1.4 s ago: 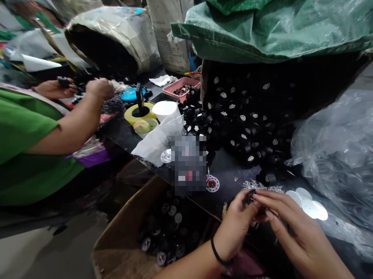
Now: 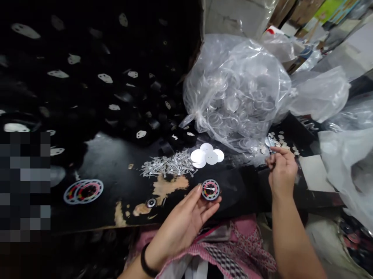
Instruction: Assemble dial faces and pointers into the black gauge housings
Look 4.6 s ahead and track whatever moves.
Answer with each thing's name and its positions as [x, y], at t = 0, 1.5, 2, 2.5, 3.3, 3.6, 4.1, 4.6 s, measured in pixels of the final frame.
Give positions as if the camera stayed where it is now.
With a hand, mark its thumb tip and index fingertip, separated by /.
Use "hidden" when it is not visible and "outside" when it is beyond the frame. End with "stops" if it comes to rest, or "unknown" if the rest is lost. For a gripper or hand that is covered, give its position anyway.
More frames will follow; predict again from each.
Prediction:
black gauge housing with dial: [210, 190] [205, 190] [183, 199] [167, 182] [173, 182] [177, 187] [178, 181] [189, 186]
black pen-shaped pressing tool: [271, 153] [211, 187] hidden hidden [271, 169] stops
left hand: [204, 185]/[209, 188] [208, 188]/[210, 186] [181, 199]/[192, 184] [167, 183]/[169, 170] [170, 182]/[170, 173] [179, 182]/[180, 176] [175, 171]/[181, 168] [192, 187]/[191, 165]
right hand: [276, 153]/[273, 150] [224, 192]/[219, 207] unknown

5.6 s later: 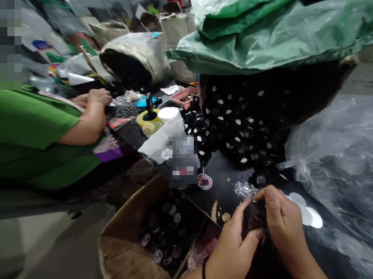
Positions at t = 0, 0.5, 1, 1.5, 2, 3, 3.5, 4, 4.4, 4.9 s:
black gauge housing with dial: [256, 216] [225, 221] hidden hidden hidden hidden hidden hidden hidden hidden
black gauge housing: hidden hidden hidden [260, 224] [251, 205] [262, 217] [249, 228] [253, 220] [259, 213] [266, 220]
round printed dial face: hidden hidden hidden [312, 214] [270, 217] [269, 220] [249, 230] [253, 220] [259, 213] [268, 222]
left hand: [261, 229]/[256, 198] [224, 233]/[226, 211] [212, 218]/[210, 205] [256, 213]/[259, 210] [244, 196]/[257, 197] [259, 222]/[257, 206] [250, 229]/[247, 218] [256, 218]/[253, 211] [259, 211]/[260, 206] [271, 224]/[265, 209]
right hand: [265, 190]/[259, 206] [247, 191]/[245, 202] [260, 179]/[263, 171] [302, 216]/[302, 201] [277, 225]/[273, 225] [272, 215]/[279, 222] [282, 231]/[277, 230] [276, 214]/[276, 217] [275, 223]/[278, 231] [278, 228]/[277, 234]

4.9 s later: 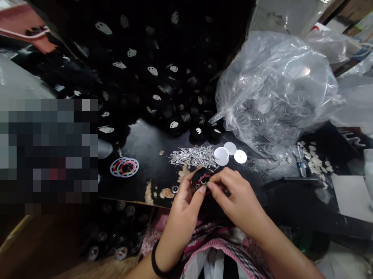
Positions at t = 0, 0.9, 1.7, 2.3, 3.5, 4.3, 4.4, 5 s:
black gauge housing: [202, 180] [184, 189] [221, 188] [227, 186] [225, 183] [220, 181] [220, 182] [210, 176]
round printed dial face: [203, 181] [184, 190] [221, 188] [227, 186] [225, 182] [220, 181] [220, 182] [211, 177]
black pen-shaped pressing tool: [302, 180] [302, 180] [302, 180] [252, 185] hidden [298, 178] stops
small silver pointer needle: [205, 184] [186, 192] [222, 188] [227, 185] hidden [221, 182] [220, 182] hidden
left hand: [204, 183]/[201, 169] [187, 186]/[184, 178] [219, 184]/[222, 183] [221, 180]/[226, 181] [228, 184]/[226, 180] [220, 179]/[218, 170] [216, 177]/[217, 170] [207, 175]/[209, 170]
right hand: [210, 184]/[209, 189] [223, 205]/[220, 195] [332, 189]/[326, 176] [267, 181]/[266, 186] [245, 193]/[240, 207] [329, 177]/[321, 167] [300, 179]/[293, 172] [214, 178]/[214, 180]

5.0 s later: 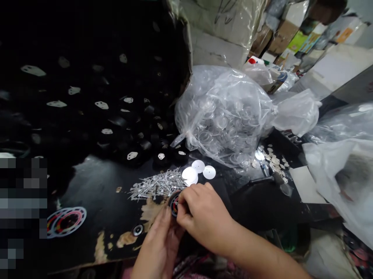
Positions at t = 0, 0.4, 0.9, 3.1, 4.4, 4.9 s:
black gauge housing: [175, 205] [170, 216] [173, 207] hidden hidden hidden
round printed dial face: [176, 206] [170, 216] [173, 207] hidden hidden hidden
left hand: [171, 205]/[174, 198] [171, 210]/[173, 202] [165, 201]/[176, 195] [150, 198]/[121, 169] [139, 173]/[114, 154] [136, 170]/[115, 152]
right hand: [179, 207]/[180, 208] [206, 146]/[199, 135] [218, 148]/[214, 139] [18, 123]/[28, 112] unknown

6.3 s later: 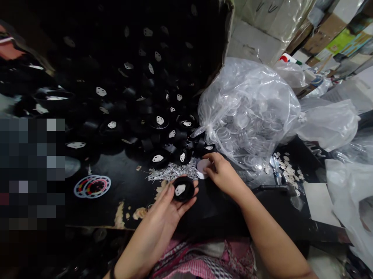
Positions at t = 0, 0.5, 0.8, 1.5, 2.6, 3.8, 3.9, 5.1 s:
black gauge housing: [183, 189] [181, 174] [174, 182] [180, 196] [160, 187] [152, 200] [151, 201] [166, 194]
round printed dial face: [203, 166] [208, 164] [187, 185] [183, 198] [160, 187] [152, 200] [151, 201] [167, 195]
left hand: [175, 179]/[186, 175] [172, 169]/[180, 162] [166, 177]/[176, 170] [175, 197]/[180, 185] [160, 186]/[166, 178] [148, 199]/[155, 190] [148, 199]/[154, 191] [168, 196]/[166, 186]
right hand: [208, 169]/[203, 159] [211, 163]/[205, 160] [183, 193]/[183, 172] [185, 190]/[192, 191] [186, 180]/[186, 180] [181, 179]/[182, 179] [180, 178]/[183, 178] [173, 197]/[173, 204]

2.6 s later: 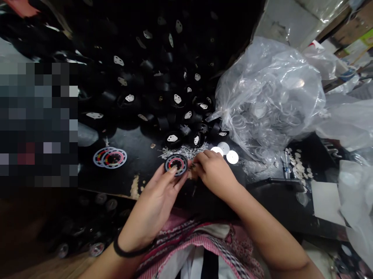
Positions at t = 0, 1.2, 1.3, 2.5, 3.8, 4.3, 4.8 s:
black gauge housing: [176, 165] [168, 176] [167, 177] [182, 173] [180, 189] [173, 180] [215, 184]
round printed dial face: [176, 165] [168, 176] [167, 177] [183, 174] hidden [173, 181] [215, 184]
small silver pointer needle: hidden hidden hidden [185, 177] hidden hidden [216, 184]
left hand: [177, 165]/[182, 158] [165, 175]/[170, 169] [165, 175]/[169, 169] [184, 175]/[181, 165] [184, 197]/[185, 179] [176, 179]/[175, 172] [220, 182]/[217, 181]
right hand: [199, 164]/[198, 164] [193, 162]/[195, 162] [193, 161]/[195, 161] [190, 176]/[189, 182] [192, 191]/[199, 208] unknown

